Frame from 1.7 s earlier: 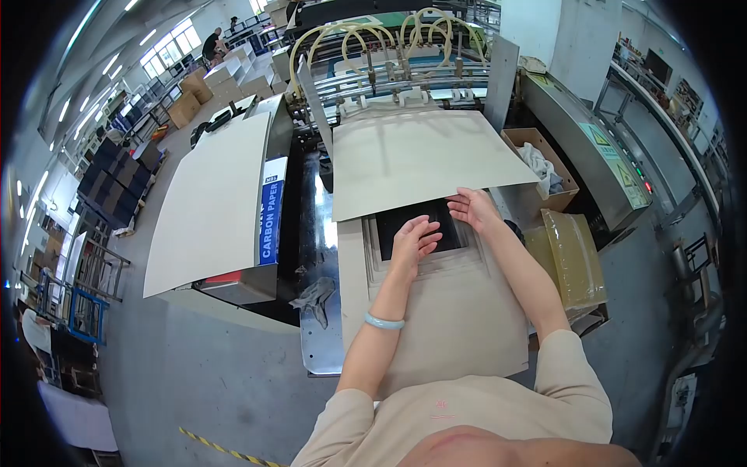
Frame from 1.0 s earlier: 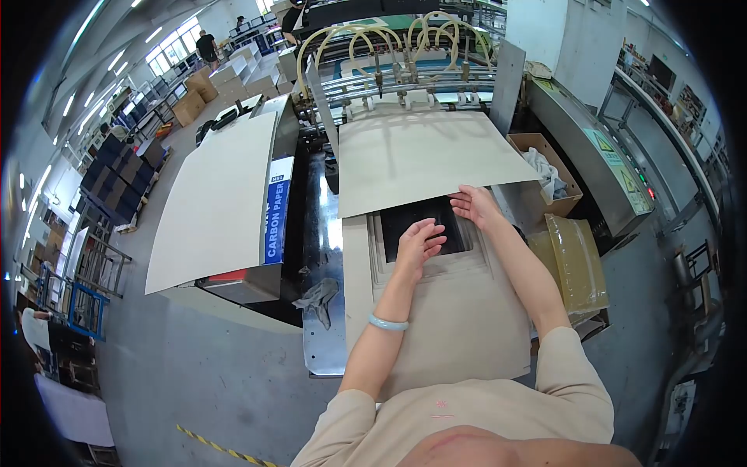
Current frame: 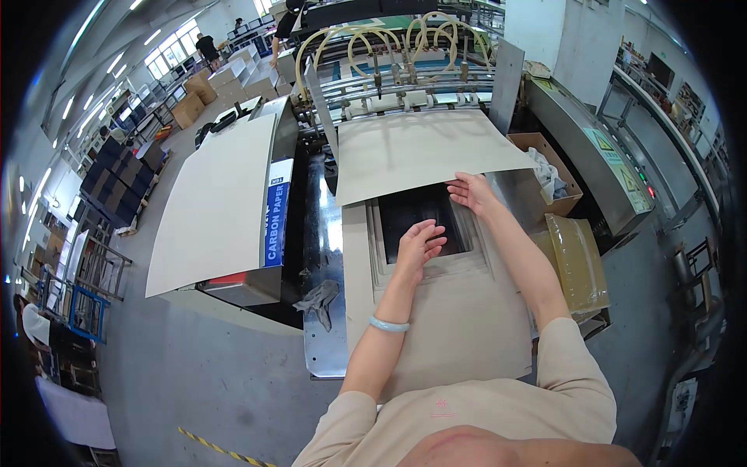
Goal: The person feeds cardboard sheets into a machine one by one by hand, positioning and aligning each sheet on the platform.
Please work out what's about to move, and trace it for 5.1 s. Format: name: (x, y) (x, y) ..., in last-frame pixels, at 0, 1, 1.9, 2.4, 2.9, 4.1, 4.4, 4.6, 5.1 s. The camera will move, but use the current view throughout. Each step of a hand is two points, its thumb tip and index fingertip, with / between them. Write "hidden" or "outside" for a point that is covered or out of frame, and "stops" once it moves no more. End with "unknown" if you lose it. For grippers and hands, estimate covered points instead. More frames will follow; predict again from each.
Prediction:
plain cardboard sheet: (425, 151) (421, 137) (426, 131) (426, 131) (426, 131) (426, 131) hidden hidden hidden
plastic-wrapped amber glue block: (577, 263) (577, 263) (577, 263) (577, 263) (579, 262) (568, 282) (572, 276) stops
right hand: (458, 175)/(452, 176) (449, 153)/(443, 155) (489, 172)/(484, 170) (559, 261)/(567, 247) (568, 278)/(581, 264) (552, 224)/(561, 221) (577, 291)/(592, 257) (575, 295)/(593, 264) (573, 287)/(592, 262)

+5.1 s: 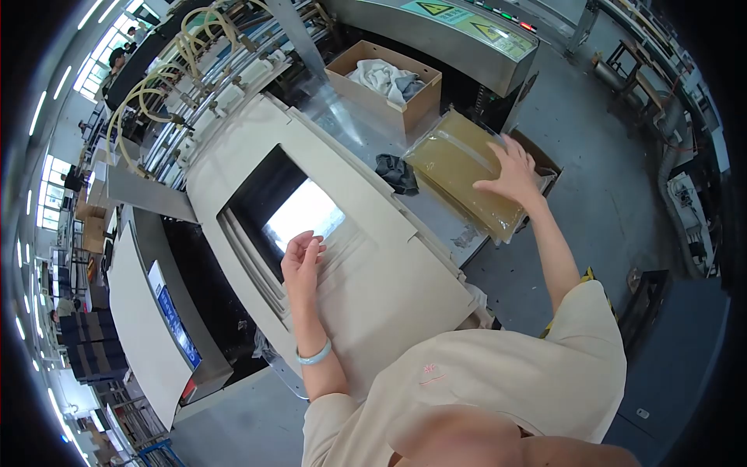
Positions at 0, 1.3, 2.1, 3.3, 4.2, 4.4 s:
cardboard sheet with window cutout: (336, 249) (336, 249) (336, 249) (319, 261) (285, 240) (272, 225)
left hand: (314, 243)/(313, 233) (246, 296)/(227, 290) (268, 344)/(262, 343) (279, 323)/(253, 321) (194, 286)/(202, 284) (178, 275)/(185, 271)
right hand: (483, 183)/(491, 143) (386, 194)/(386, 177) (398, 177)/(395, 166) (362, 197)/(369, 184) (300, 131)/(308, 139) (288, 116)/(292, 121)

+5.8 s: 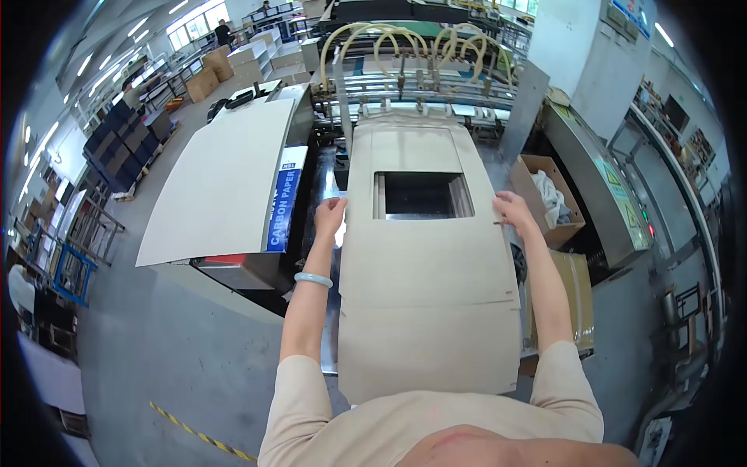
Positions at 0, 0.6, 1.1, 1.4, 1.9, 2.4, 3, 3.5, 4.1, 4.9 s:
cardboard sheet with window cutout: (425, 222) (420, 203) (415, 192) (414, 182) (411, 177) (420, 161) (422, 158) (417, 158) (419, 143) hidden
left hand: (345, 201)/(338, 203) (333, 169)/(332, 174) (332, 170)/(333, 175) (335, 149)/(337, 154) (324, 191)/(328, 193) (371, 238)/(357, 218) (373, 257)/(369, 228) (373, 257)/(369, 227) (375, 266)/(356, 230) (343, 251)/(325, 238)
right hand: (494, 202)/(494, 199) (493, 204)/(497, 197) (490, 204)/(494, 195) (490, 206)/(494, 197) (494, 203)/(495, 196) (493, 197)/(490, 187) (490, 202)/(490, 191) (487, 199)/(487, 190) (502, 238)/(504, 230) (523, 246)/(522, 240)

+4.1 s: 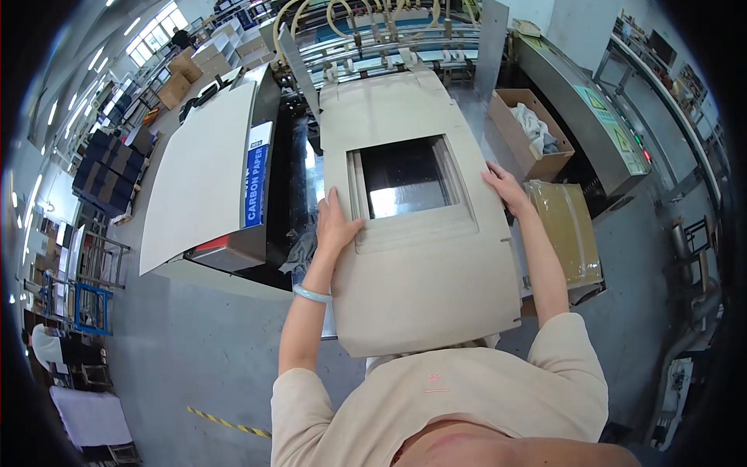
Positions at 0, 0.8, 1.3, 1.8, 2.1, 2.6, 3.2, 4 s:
plain cardboard sheet: (201, 177) (201, 177) (201, 177) (201, 177) (201, 177) (193, 179) (191, 187) (333, 192)
left hand: (359, 222)/(334, 191) (323, 214)/(306, 204) (305, 254)/(300, 246) (318, 255)/(309, 241) (295, 255)/(291, 241) (225, 234)/(222, 218) (204, 231)/(202, 228) (250, 305)/(257, 294)
right hand: (485, 174)/(487, 166) (509, 181)/(508, 174) (507, 199)/(508, 193) (499, 196)/(497, 184) (501, 196)/(499, 184) (509, 173)/(509, 163) (416, 188)/(411, 185) (470, 204)/(448, 173)

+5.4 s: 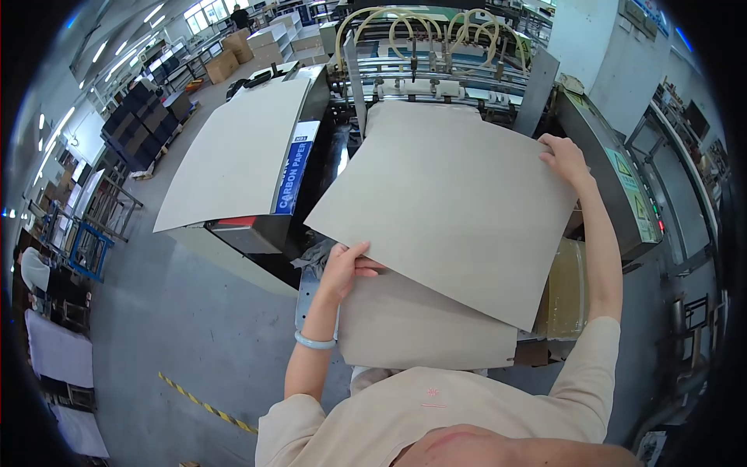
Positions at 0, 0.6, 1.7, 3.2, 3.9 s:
plain cardboard sheet: (449, 210) (457, 173) (454, 163) (447, 142) (442, 128)
left hand: (367, 244)/(372, 247) (398, 218)/(400, 222) (413, 205)/(415, 203) (419, 199)/(420, 196) (421, 199)/(423, 196)
right hand: (547, 158)/(543, 146) (524, 113)/(520, 100) (482, 205)/(470, 207) (474, 176)/(471, 176) (469, 156)/(465, 156)

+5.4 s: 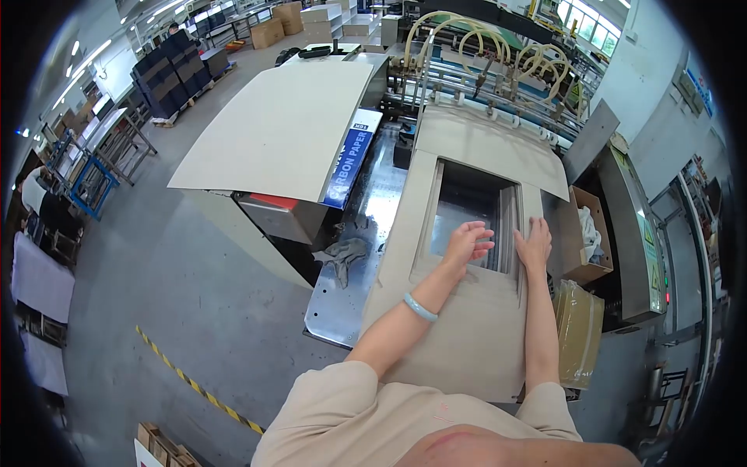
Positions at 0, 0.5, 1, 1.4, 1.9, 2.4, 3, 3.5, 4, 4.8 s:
cardboard sheet with window cutout: (461, 286) (461, 286) (461, 286) (461, 286) (488, 286) (497, 299) (498, 289) (502, 273) (512, 248) (497, 249)
left hand: (481, 229)/(482, 224) (379, 124)/(384, 116) (210, 141)/(188, 121) (396, 252)/(380, 229) (411, 267)/(384, 240) (400, 232)/(396, 227) (401, 224)/(398, 219) (402, 201)/(402, 201) (407, 169)/(407, 167) (404, 177)/(405, 178)
right hand: (522, 234)/(532, 221) (520, 236)/(531, 220) (519, 235)/(528, 219) (529, 246)/(542, 235) (539, 253)/(550, 247) (552, 248)/(551, 241) (545, 247)/(549, 235) (550, 229)/(552, 216) (558, 201)/(560, 189) (546, 206)/(549, 197)

